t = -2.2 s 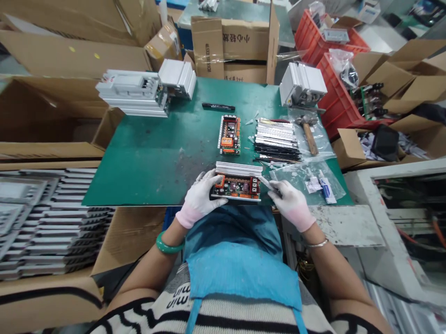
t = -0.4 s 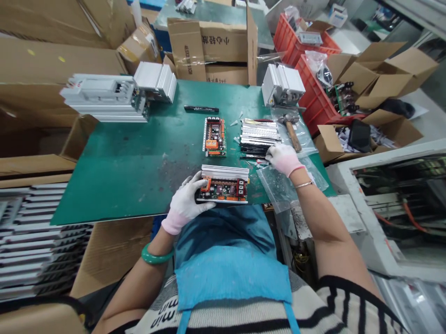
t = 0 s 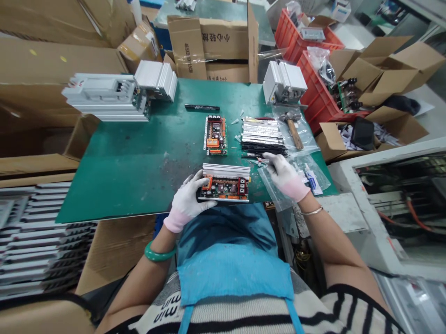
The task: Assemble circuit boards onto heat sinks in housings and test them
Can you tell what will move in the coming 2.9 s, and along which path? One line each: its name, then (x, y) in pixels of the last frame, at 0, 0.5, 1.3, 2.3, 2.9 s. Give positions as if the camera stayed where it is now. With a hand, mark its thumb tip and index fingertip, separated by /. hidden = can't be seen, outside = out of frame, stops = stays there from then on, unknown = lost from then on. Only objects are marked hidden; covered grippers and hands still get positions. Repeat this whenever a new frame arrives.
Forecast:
left hand: (216, 200)/(208, 180) (215, 200)/(206, 180) (215, 199)/(206, 179) (213, 201)/(197, 179) (209, 205)/(195, 186)
right hand: (269, 166)/(262, 159) (254, 181)/(251, 180) (253, 177)/(247, 176) (258, 182)/(255, 175) (248, 199)/(247, 189)

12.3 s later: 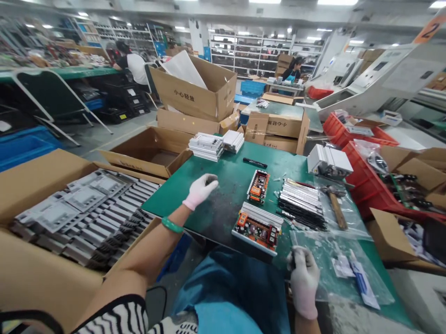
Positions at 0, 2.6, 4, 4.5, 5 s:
right hand: (296, 246)/(292, 254) (287, 246)/(282, 253) unknown

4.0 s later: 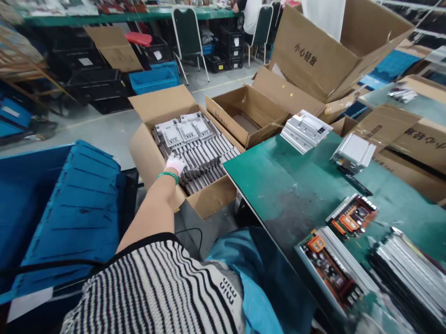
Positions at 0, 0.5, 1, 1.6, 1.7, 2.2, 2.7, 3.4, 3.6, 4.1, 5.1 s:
finned heat sink with orange circuit board: (336, 272) (336, 272) (336, 272) (336, 272) (336, 272) (340, 272) (333, 264) (323, 279) (329, 274) (322, 265) (334, 283)
light gray housing cover with red logo: hidden hidden hidden (342, 251) outside (346, 268) (337, 259) (346, 271) (350, 269) (322, 274) (329, 290)

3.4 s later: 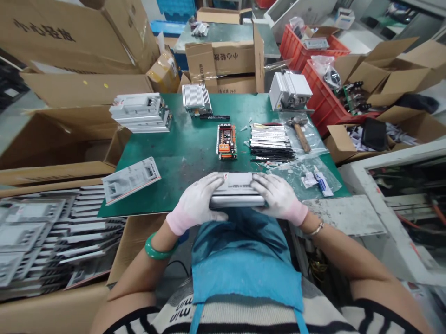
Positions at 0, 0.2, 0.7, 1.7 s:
finned heat sink with orange circuit board: (237, 199) (237, 193) (237, 191) (245, 193)
light gray housing cover with red logo: (237, 183) (238, 180) (236, 197) (242, 201)
left hand: (226, 211)/(224, 181) (226, 200)/(224, 178) (228, 222)/(218, 197) unknown
right hand: (253, 205)/(247, 187) (252, 200)/(248, 181) (244, 218)/(234, 214) (243, 213)/(236, 201)

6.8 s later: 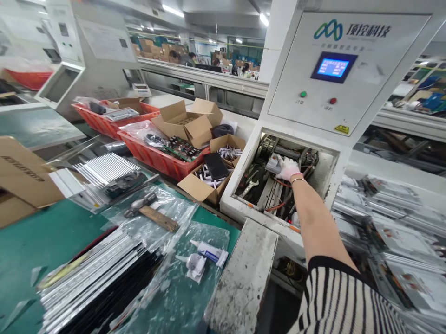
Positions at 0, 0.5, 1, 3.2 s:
right hand: (277, 176)/(277, 154) (277, 175)/(279, 154) (273, 180)/(276, 172) outside

